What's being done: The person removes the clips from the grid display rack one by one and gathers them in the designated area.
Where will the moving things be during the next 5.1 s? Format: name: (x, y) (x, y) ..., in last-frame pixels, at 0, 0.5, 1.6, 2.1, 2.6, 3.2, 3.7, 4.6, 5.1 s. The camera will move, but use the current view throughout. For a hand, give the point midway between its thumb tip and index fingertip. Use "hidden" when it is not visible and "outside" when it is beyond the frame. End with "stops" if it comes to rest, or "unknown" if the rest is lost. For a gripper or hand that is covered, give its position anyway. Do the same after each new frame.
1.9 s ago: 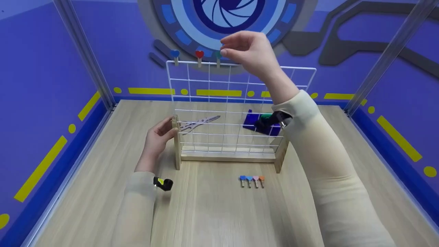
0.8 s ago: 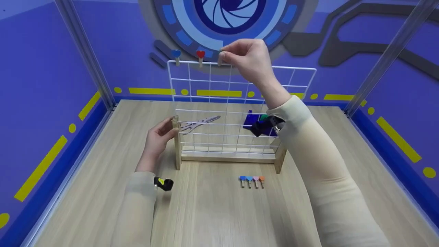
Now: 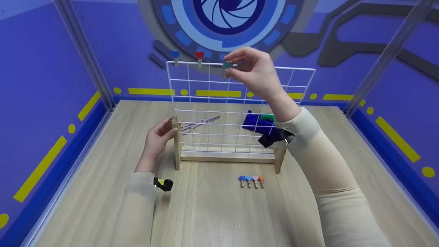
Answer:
teal heart clip: (226, 69) (233, 88) (249, 160) (246, 189) (244, 196) stops
right hand: (228, 67) (235, 88) (251, 160) (248, 190) (246, 195) (245, 195) (249, 188) (241, 137) (227, 90)

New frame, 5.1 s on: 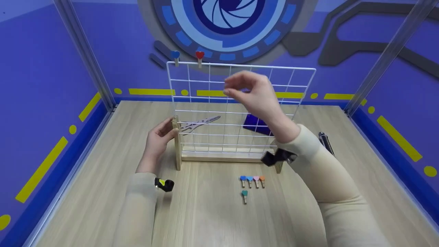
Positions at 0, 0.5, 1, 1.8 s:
right hand: (227, 90) (210, 56) (201, 59) (203, 56)

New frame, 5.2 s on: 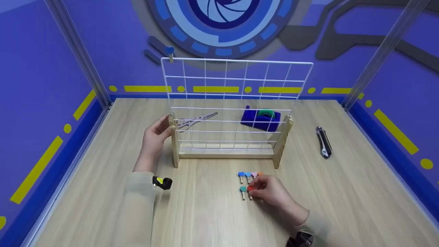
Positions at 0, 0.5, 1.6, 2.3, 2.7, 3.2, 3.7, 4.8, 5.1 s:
blue heart clip: (170, 54) (170, 54) (170, 54) (170, 54) (170, 54) (170, 54) (170, 54) (179, 67) (189, 81)
right hand: (252, 192) (251, 192) (255, 150) (219, 100) (196, 68) (176, 52) (172, 55) (181, 66) (190, 81)

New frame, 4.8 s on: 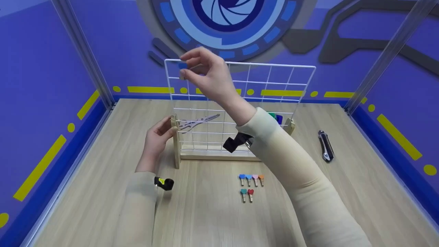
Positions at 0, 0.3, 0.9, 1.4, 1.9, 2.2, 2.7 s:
blue heart clip: (182, 69) (192, 83) (219, 113) (241, 141) (257, 167) (261, 181) (259, 195)
right hand: (185, 69) (193, 83) (220, 113) (242, 142) (256, 167) (261, 181) (260, 193)

